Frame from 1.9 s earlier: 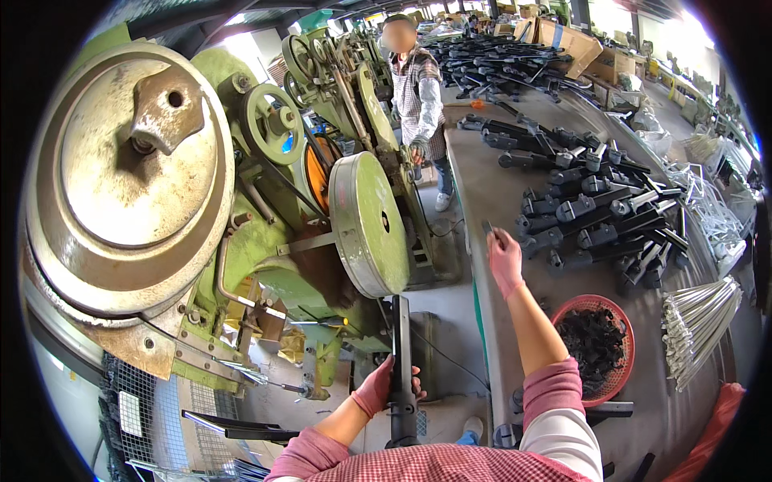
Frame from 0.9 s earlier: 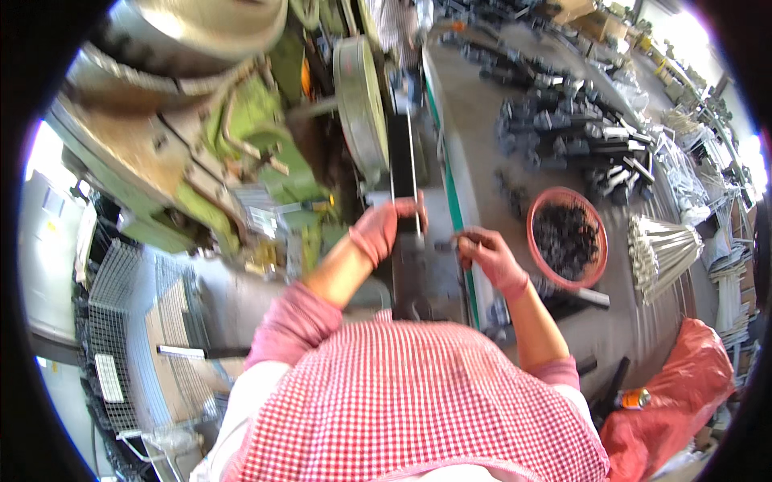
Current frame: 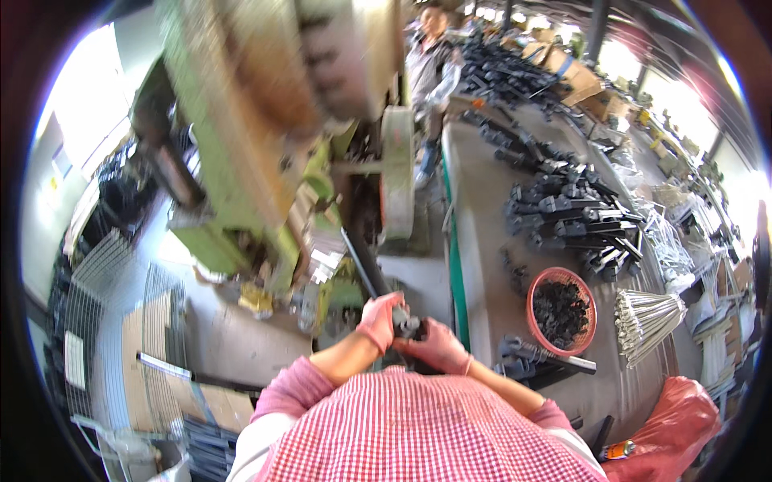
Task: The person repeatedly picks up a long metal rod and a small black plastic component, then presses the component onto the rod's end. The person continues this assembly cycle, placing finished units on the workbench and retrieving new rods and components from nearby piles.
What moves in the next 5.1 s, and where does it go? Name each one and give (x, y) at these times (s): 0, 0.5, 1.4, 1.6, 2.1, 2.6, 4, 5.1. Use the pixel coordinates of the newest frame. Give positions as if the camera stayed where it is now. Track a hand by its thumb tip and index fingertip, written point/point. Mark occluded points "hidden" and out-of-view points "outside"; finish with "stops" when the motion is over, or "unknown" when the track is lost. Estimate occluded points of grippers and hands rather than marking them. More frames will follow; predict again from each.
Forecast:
black metal rod with plastic joint: (381, 295) (321, 297) (275, 284) (280, 285) (278, 288) (329, 299) hidden hidden
black metal rod with plastic joint: hidden hidden hidden hidden hidden (509, 375) (493, 322) (390, 296)
small black plastic clip: (408, 325) (366, 313) (301, 292) (308, 296) (308, 297) hidden hidden hidden
left hand: (399, 295)/(399, 301) (296, 307)/(304, 303) (274, 272)/(287, 279) (273, 267)/(280, 270) (272, 271)/(277, 275) (256, 264)/(262, 265) (488, 315)/(485, 319) (407, 280)/(415, 296)
right hand: (397, 346)/(417, 332) (317, 300)/(322, 298) (293, 316)/(308, 297) (300, 318)/(317, 298) (299, 321)/(315, 297) (331, 327)/(345, 317) (472, 339)/(481, 328) (507, 290)/(511, 289)

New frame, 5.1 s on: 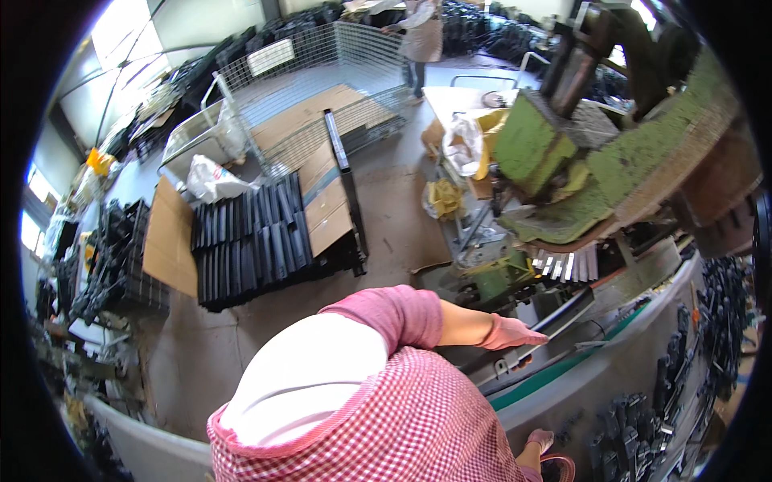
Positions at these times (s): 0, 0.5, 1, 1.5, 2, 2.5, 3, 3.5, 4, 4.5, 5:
black metal rod with plastic joint: (537, 331) (540, 339) (567, 345) (559, 325) (560, 315) (539, 326) (515, 322) (491, 241) (484, 196) (477, 201) (477, 203)
small black plastic clip: hidden (557, 407) (557, 379) (545, 378) (533, 377) (520, 376) (504, 360) (502, 294) (495, 233) (492, 249) (487, 250)
left hand: (547, 338)/(533, 351) (539, 364)/(536, 338) (557, 377)/(561, 367) (553, 361)/(563, 338) (562, 336)/(562, 313) (552, 334)/(543, 346) (539, 318)/(532, 330) (486, 244)/(493, 250) (498, 217)/(499, 233) (494, 211)/(489, 217) (486, 210)/(485, 216)
right hand: (542, 431)/(543, 434) (551, 408)/(560, 406) (558, 384)/(560, 376) (562, 363)/(568, 357) (550, 338)/(559, 329) (519, 387)/(516, 383) (500, 361)/(506, 362) (492, 269)/(496, 276) (496, 235)/(496, 246) (469, 254)/(491, 257) (461, 254)/(491, 251)

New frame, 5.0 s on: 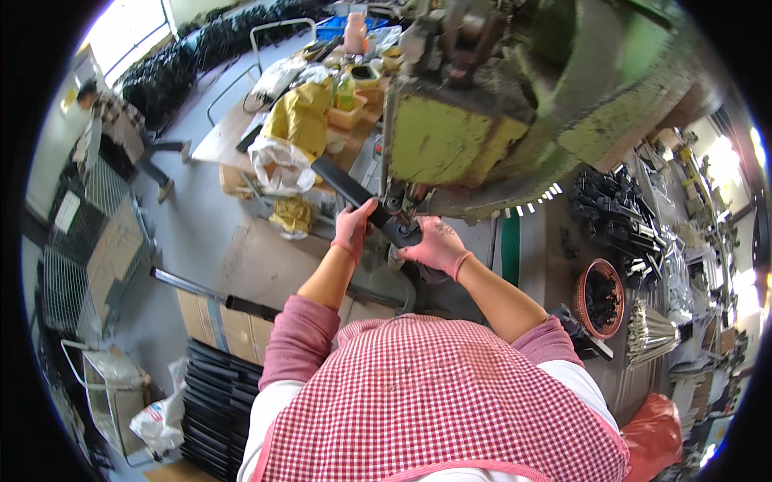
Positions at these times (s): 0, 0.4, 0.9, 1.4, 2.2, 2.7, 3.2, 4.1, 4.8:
black metal rod with plastic joint: (374, 212) (426, 229) (620, 198) hidden hidden hidden hidden hidden hidden
black metal rod with plastic joint: (586, 336) (586, 336) (586, 336) (567, 337) (533, 282) (484, 261) (493, 256) (512, 235) (463, 255)
small black plastic clip: hidden hidden hidden hidden hidden hidden hidden (542, 278) (484, 266)
left hand: (367, 201)/(369, 205) (351, 185)/(357, 191) (361, 305)/(360, 311) (436, 287)/(433, 289) (560, 265)/(556, 273) (503, 250)/(503, 262) (514, 248)/(514, 263) (541, 225)/(536, 231) (466, 227)/(459, 228)
right hand: (401, 258)/(412, 227) (428, 255)/(436, 243) (608, 229)/(612, 231) (568, 323)/(575, 344) (536, 301)/(539, 294) (567, 271)/(570, 276) (539, 293)/(550, 287) (552, 278)/(543, 276) (473, 291)/(483, 269)

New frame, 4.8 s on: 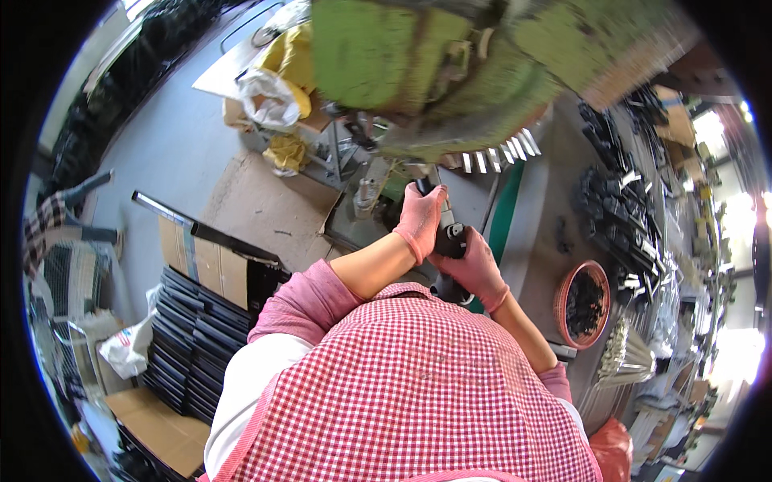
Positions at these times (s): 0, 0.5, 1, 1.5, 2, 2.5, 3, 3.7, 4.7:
black metal rod with plastic joint: (439, 217) (353, 145) (333, 151) (335, 146) (359, 172) (523, 260) hidden hidden hidden
black metal rod with plastic joint: (546, 347) (546, 347) (546, 347) (546, 347) (546, 347) (546, 347) (546, 347) (496, 246) (484, 220)
small black plastic clip: (454, 233) (376, 167) (378, 167) (381, 171) hidden hidden hidden hidden hidden
left hand: (442, 185)/(434, 185) (355, 164)/(365, 159) (359, 134)/(366, 146) (348, 135)/(342, 146) (329, 130)/(338, 133) (290, 223)/(287, 231) (374, 243)/(372, 246) (541, 238)/(538, 250) (525, 204)/(521, 225)
right hand: (433, 257)/(452, 235) (388, 167)/(390, 172) (368, 192)/(388, 174) (365, 199)/(389, 180) (356, 199)/(384, 175) (494, 279)/(495, 275) (555, 336)/(563, 351) (535, 266)/(529, 259) (519, 282)/(512, 274)

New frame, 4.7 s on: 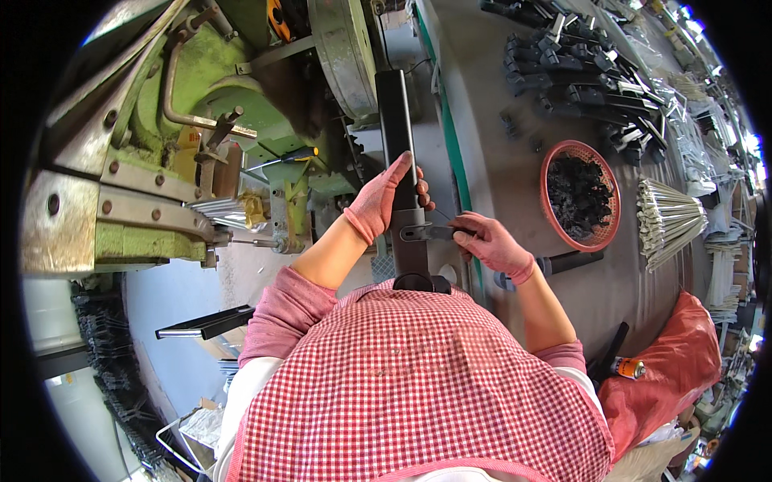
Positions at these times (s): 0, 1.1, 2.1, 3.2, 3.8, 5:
black metal rod with plastic joint: (402, 181) (262, 191) (261, 202) (338, 210) hidden hidden
black metal rod with plastic joint: (555, 265) (555, 265) (555, 265) (555, 265) (555, 265) (443, 191)
small black plastic clip: (442, 231) (250, 235) (268, 222) hidden hidden hidden
left hand: (403, 153)/(418, 174) (237, 243)/(244, 230) (228, 202)/(237, 208) (215, 217)/(227, 223) (325, 244)/(328, 249) (459, 169)/(469, 180)
right hand: (456, 235)/(448, 228) (250, 233)/(258, 219) (263, 253)/(272, 228) (332, 262)/(351, 242) (589, 205)/(599, 208) (473, 220)/(465, 209)

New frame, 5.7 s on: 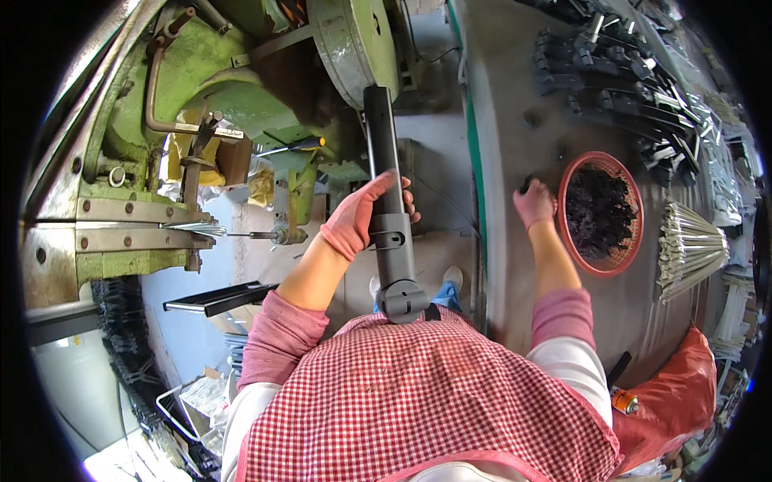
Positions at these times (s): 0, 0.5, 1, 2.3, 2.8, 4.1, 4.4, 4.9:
black metal rod with plastic joint: (388, 202) (381, 193) (394, 191) (355, 201) (291, 186) (386, 171) (388, 161) (415, 175)
small black plastic clip: (526, 186) (493, 239) (447, 259) (355, 246) (261, 245) (409, 243) (420, 243) (428, 236)
left hand: (391, 173)/(404, 183) (393, 184)/(389, 198) (394, 192)/(397, 194) (329, 202)/(329, 202) (245, 237)/(262, 221) (387, 208)/(402, 201) (393, 202)/(413, 193) (414, 232)/(427, 216)
right hand: (517, 189)/(532, 186) (487, 249)/(489, 238) (459, 269)/(450, 254) (339, 287)/(376, 243) (259, 246)/(272, 249) (426, 244)/(409, 243) (439, 244)/(415, 237) (432, 236)/(426, 224)

